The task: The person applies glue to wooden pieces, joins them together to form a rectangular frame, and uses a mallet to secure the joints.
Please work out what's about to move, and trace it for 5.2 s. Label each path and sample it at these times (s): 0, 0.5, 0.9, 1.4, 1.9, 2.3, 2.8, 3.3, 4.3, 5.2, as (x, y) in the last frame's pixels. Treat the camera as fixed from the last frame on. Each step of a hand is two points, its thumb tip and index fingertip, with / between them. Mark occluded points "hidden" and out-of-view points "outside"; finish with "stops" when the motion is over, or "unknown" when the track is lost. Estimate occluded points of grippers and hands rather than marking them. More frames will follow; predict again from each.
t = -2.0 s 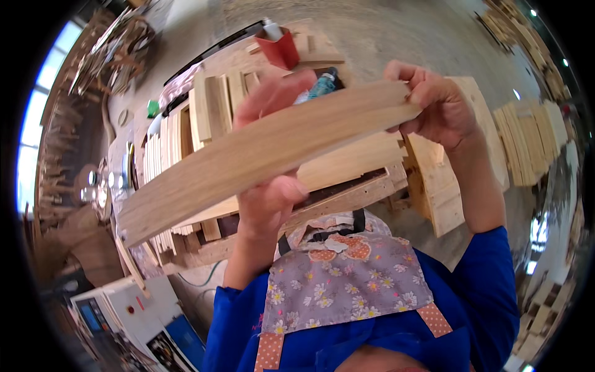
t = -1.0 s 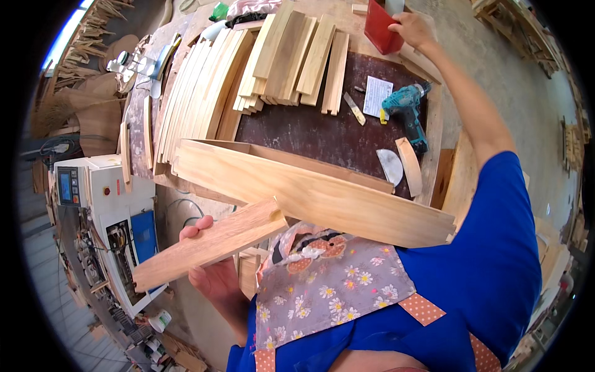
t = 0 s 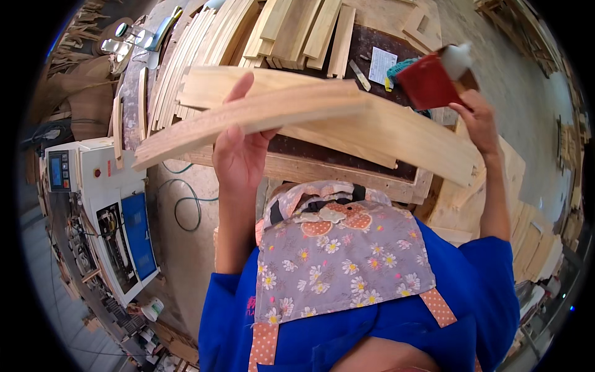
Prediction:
short wooden slat with notched ends: (246, 113) (220, 65) (243, 76) (273, 183) (289, 186) (295, 176) (296, 170) (294, 169) (295, 169) (288, 171)
red box of sawdust: (433, 81) (443, 139) (371, 140) (351, 137) (339, 131) stops
white plastic glue bottle: (455, 61) (465, 122) (374, 123) (352, 122) (342, 118) stops
left hand: (228, 123)/(245, 79) (219, 59)/(231, 35) (223, 80)/(243, 45) (258, 188)/(273, 165) (287, 187)/(286, 166) (299, 182)/(292, 158) (300, 176)/(294, 154) (296, 174)/(293, 154) (296, 172)/(293, 156) (286, 174)/(284, 158)
right hand: (454, 105)/(460, 101) (459, 172)/(466, 167) (387, 170)/(394, 167) (374, 141)/(373, 139) (362, 145)/(365, 142) (367, 134)/(368, 132) (365, 137)/(362, 134) (365, 133)/(357, 129) (364, 145)/(356, 142) (367, 138)/(354, 137)

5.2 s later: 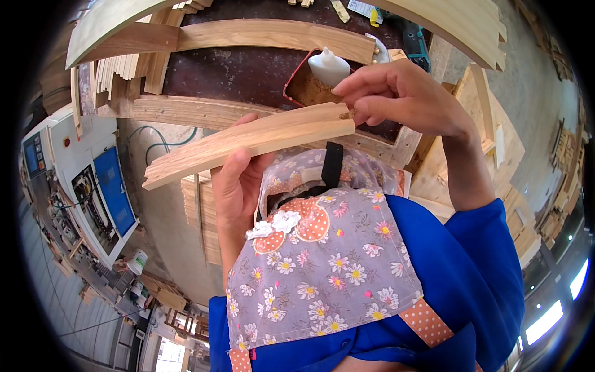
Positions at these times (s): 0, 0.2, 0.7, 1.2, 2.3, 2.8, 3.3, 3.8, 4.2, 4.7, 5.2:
short wooden slat with notched ends: (249, 139) (249, 139) (246, 142) (234, 143) (232, 153) (234, 149) (240, 140) (243, 140) (244, 142) stops
left hand: (243, 148)/(247, 118) (237, 149)/(244, 117) (241, 151)/(244, 117) (207, 162)/(221, 122) (210, 174)/(222, 131) (216, 167)/(226, 128) (223, 158)/(234, 122) (224, 158)/(237, 120) (227, 159)/(237, 121) stops
right hand: (363, 106)/(345, 99) (358, 119)/(341, 101) (354, 121)/(344, 113) (358, 75)/(361, 48) (345, 117)/(348, 117) (340, 127)/(341, 119) (341, 127)/(327, 120) (338, 124)/(326, 106) (337, 126)/(326, 113) (338, 130)/(326, 112) (346, 134)/(325, 115)

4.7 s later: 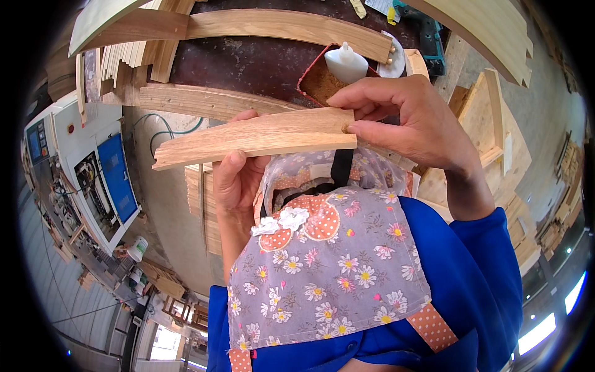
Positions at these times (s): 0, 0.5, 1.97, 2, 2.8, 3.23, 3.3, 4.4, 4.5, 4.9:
left hand: (237, 152)/(248, 112) (242, 151)/(250, 112) (227, 157)/(238, 118) (227, 157)/(238, 118) (223, 155)/(236, 119) (225, 151)/(238, 115) (226, 150)/(239, 116) (235, 142)/(247, 109) (234, 143)/(246, 111) unknown
right hand: (354, 126)/(342, 107) (362, 131)/(341, 110) (357, 70)/(354, 42) (357, 70)/(355, 42) (360, 113)/(360, 116) (366, 105)/(368, 104) (366, 106)/(368, 102) (361, 113)/(350, 88) stops

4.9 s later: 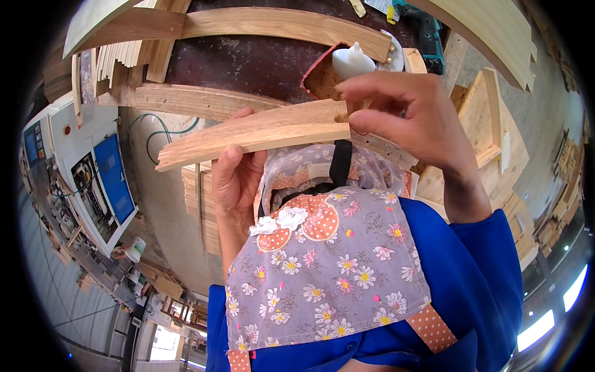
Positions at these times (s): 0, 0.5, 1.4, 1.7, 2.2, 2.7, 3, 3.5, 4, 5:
white plastic glue bottle: (352, 61) (351, 67) (388, 130) (388, 134) (382, 135) (380, 135) (382, 135) (383, 131) (386, 131) (381, 132)
right hand: (362, 110)/(353, 85) (359, 78)/(362, 60) (399, 138)/(387, 122) (405, 145)/(389, 122) (413, 142)/(391, 120) (410, 144)/(388, 119) (412, 147)/(391, 120) (412, 140)/(389, 114) (409, 139)/(383, 114) (406, 142)/(384, 118)

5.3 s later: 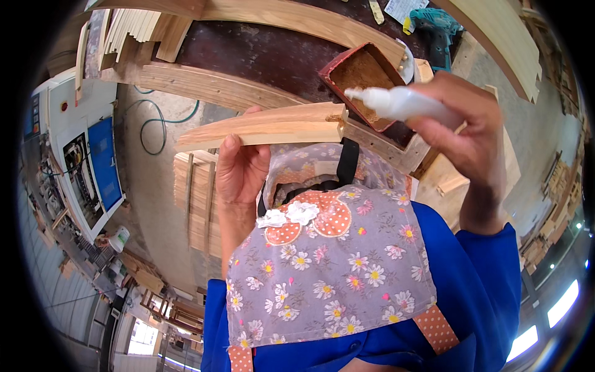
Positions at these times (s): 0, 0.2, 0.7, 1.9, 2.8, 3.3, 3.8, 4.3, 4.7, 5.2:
short wooden slat with notched ends: (261, 126) (257, 125) (254, 134) (255, 137) (253, 144) (249, 139) (251, 140) (252, 142) (255, 141) (260, 138)
white plastic glue bottle: (409, 104) (392, 71) (369, 73) (376, 72) stops
left hand: (223, 138)/(251, 109) (214, 139)/(247, 109) (209, 148)/(239, 115) (210, 156)/(233, 119) (214, 161)/(236, 121) (203, 155)/(227, 119) (208, 156)/(231, 120) (212, 158)/(233, 121) (216, 157)/(238, 119) (239, 148)/(257, 114)
right hand: (417, 125)/(409, 97) (393, 84)/(389, 62) (373, 78)/(375, 61) (408, 90)/(434, 46) (405, 134)/(411, 136) (402, 130)/(406, 130) (391, 113)/(394, 104) (378, 103)/(377, 104) (374, 98)/(376, 102) (377, 103)/(382, 104)

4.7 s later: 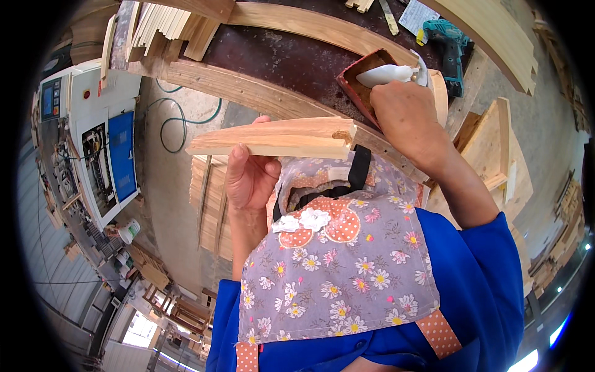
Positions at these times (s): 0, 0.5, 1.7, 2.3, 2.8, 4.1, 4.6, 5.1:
short wooden slat with notched ends: (271, 138) (276, 135) (282, 132) (284, 136) (283, 137) (282, 145) (285, 138) (282, 143)
left hand: (233, 149)/(256, 117) (255, 142)/(274, 114) (249, 140)/(277, 111) (250, 144)/(276, 113) (253, 141)/(278, 112) (258, 165)/(268, 115) (268, 163)/(276, 112) (286, 159)/(292, 110)
right hand: (385, 104)/(387, 108) (388, 109)/(393, 111) (381, 135)/(371, 121) (387, 143)/(370, 100) (387, 143)/(365, 103) (427, 112)/(430, 111) (394, 165)/(396, 98) (377, 166)/(373, 115)

